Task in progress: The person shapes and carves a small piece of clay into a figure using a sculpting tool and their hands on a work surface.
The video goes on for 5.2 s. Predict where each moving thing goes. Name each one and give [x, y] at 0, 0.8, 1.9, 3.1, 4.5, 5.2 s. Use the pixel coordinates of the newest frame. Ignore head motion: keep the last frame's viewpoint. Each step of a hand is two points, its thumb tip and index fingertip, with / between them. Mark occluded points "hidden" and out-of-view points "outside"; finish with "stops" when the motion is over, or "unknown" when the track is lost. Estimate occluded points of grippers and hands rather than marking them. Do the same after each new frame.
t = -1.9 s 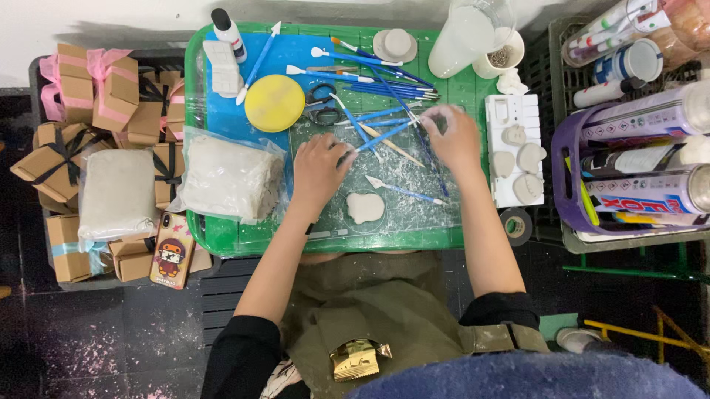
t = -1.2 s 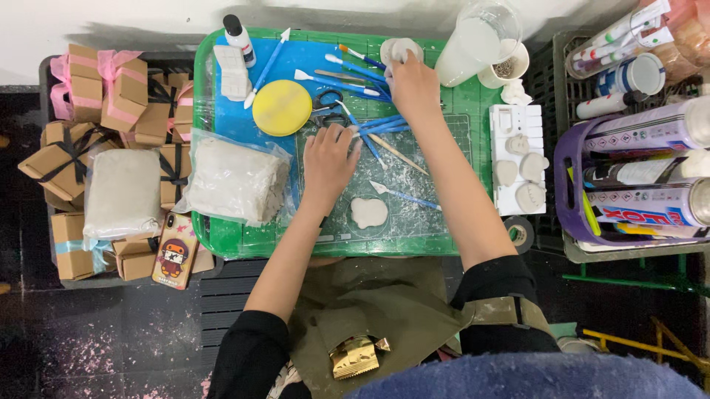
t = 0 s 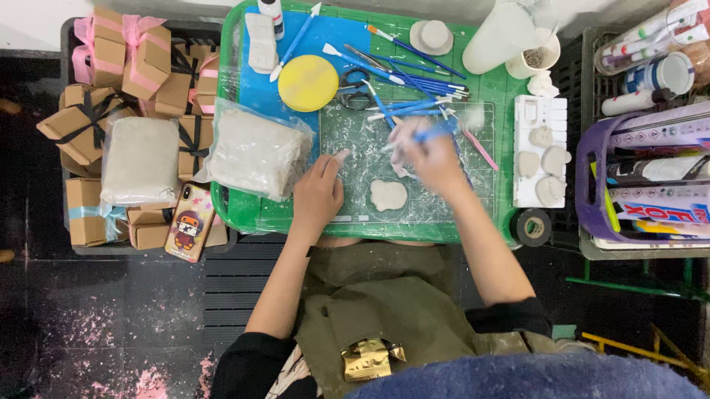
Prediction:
blue sculpting tool with white tips: [427, 133] [393, 164] [393, 170] [392, 178] [417, 183] [573, 123]
left hand: [334, 180]/[345, 153] [332, 179]/[341, 150] [332, 179]/[341, 152] [331, 179]/[342, 150] [328, 177]/[343, 150] [364, 159]/[369, 138]
right hand: [404, 135]/[401, 140] [371, 178]/[373, 169] [373, 183]/[372, 178] [373, 195]/[373, 191] [399, 201]/[398, 195] [551, 112]/[561, 112]

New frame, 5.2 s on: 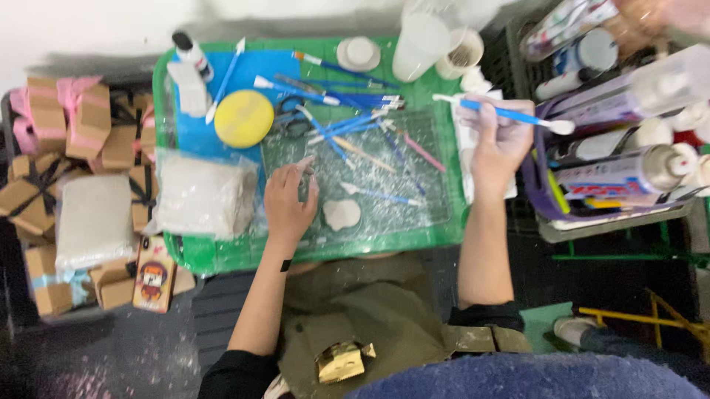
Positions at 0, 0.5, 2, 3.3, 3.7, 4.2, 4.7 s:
blue sculpting tool with white tips: [505, 113] [482, 40] [359, 201] [359, 199] [357, 200] [348, 198] [347, 203]
left hand: [312, 179]/[312, 158] [365, 128]/[366, 103] [285, 197]/[284, 173] stops
right hand: [482, 106]/[491, 104] [463, 35]/[471, 41] [337, 203]/[337, 200] [345, 200]/[342, 198] [341, 202]/[340, 199] [333, 201]/[334, 199] [331, 207]/[332, 202]

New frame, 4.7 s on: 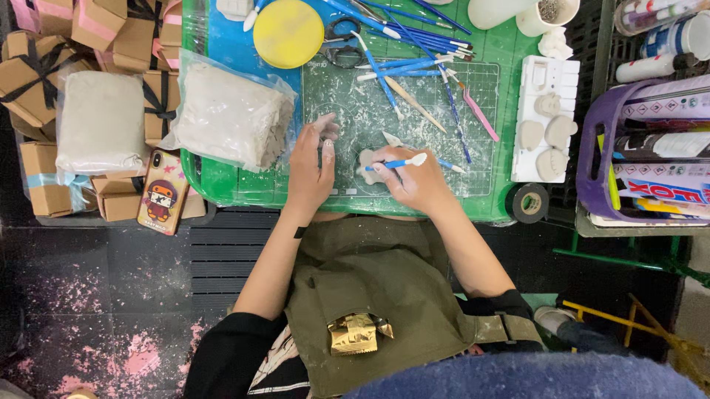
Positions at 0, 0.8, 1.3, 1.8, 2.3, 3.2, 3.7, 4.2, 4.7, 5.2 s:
blue sculpting tool with white tips: [393, 164] [395, 166] [404, 164] [410, 169] [409, 173] [449, 172] [447, 173] [626, 18] [598, 44] [412, 172]
left hand: [330, 142]/[332, 116] [330, 140]/[332, 115] [329, 141]/[333, 116] [330, 140]/[334, 116] [331, 140]/[333, 115] [360, 182]/[356, 123] [362, 187]/[359, 121] [358, 142]/[357, 112] [353, 124]/[358, 100] [338, 137]/[341, 113]
right hand: [375, 165]/[377, 160] [378, 173]/[378, 167] [388, 169]/[385, 165] [394, 174]/[390, 170] [395, 179]/[391, 179] [435, 173]/[426, 176] [433, 173]/[424, 176] outside/[611, 0] [595, 33]/[579, 32] [405, 171]/[397, 172]

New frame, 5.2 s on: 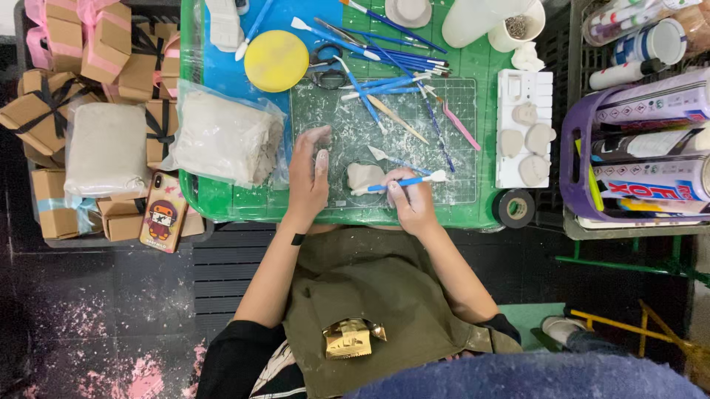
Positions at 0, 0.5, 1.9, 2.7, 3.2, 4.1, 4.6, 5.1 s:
blue sculpting tool with white tips: [401, 183] [403, 184] [396, 176] [411, 174] [396, 191] [388, 193] [402, 184] [402, 184]
left hand: [325, 152]/[327, 130] [324, 149]/[326, 127] [326, 148]/[328, 128] [346, 161]/[342, 134] [336, 153]/[338, 133] stops
right hand: [394, 182]/[387, 183] [396, 184]/[389, 185] [390, 184]/[385, 181] [404, 181]/[398, 181] [376, 195]/[382, 187] [374, 200]/[374, 191] [386, 194]/[386, 188] [385, 192]/[386, 185]

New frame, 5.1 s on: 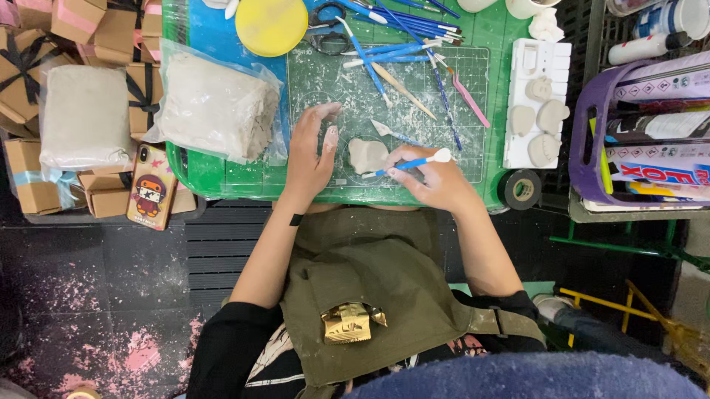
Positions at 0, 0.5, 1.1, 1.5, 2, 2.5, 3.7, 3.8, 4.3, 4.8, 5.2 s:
blue sculpting tool with white tips: [407, 165] [406, 166] [455, 158] [456, 158] [453, 148] [387, 156] [428, 147] [412, 144] [453, 160] [446, 176] [451, 179]
left hand: [334, 129]/[338, 108] [334, 130]/[338, 111] [357, 206]/[347, 173] [365, 217]/[360, 183] [328, 153]/[325, 151] [313, 131]/[319, 123] [322, 136]/[328, 135] [327, 147]/[338, 138] [340, 161]/[338, 135] [359, 186]/[344, 138] [358, 193]/[343, 143]
right hand: [390, 174]/[390, 166] [390, 176]/[389, 170] [439, 157]/[437, 153] [439, 158]/[439, 154] [438, 148]/[438, 142] [368, 159]/[370, 150] [411, 143]/[411, 138] [402, 142]/[401, 138] [434, 157]/[431, 158] [431, 161]/[430, 156] [438, 164]/[436, 159]

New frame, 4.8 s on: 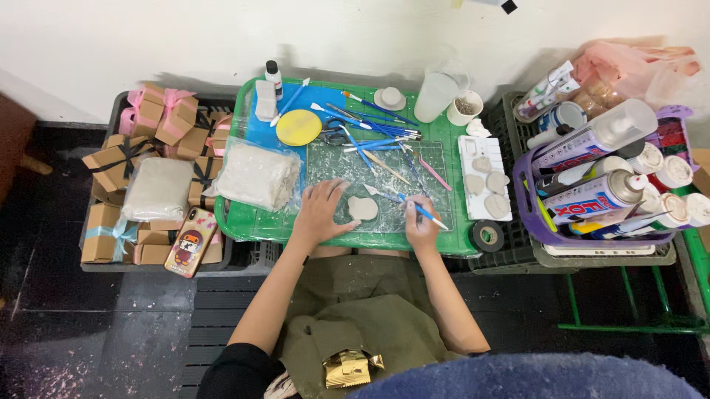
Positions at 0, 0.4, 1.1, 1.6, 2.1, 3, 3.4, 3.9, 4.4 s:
blue sculpting tool with white tips: [422, 211] [425, 208] [428, 205] [425, 203] [442, 173] [398, 184] stops
left hand: [357, 223]/[345, 184] [357, 225]/[345, 185] [358, 220]/[343, 177] [358, 219]/[343, 172] [319, 176]/[324, 178] [267, 178]/[254, 164] [263, 173]/[254, 158] stops
right hand: [410, 203]/[409, 200] [414, 201]/[413, 199] [417, 196]/[416, 192] [415, 194]/[416, 189] [438, 175]/[443, 176] [323, 181]/[322, 177] [321, 159]/[324, 156] [284, 174]/[293, 170] [284, 164]/[290, 162]

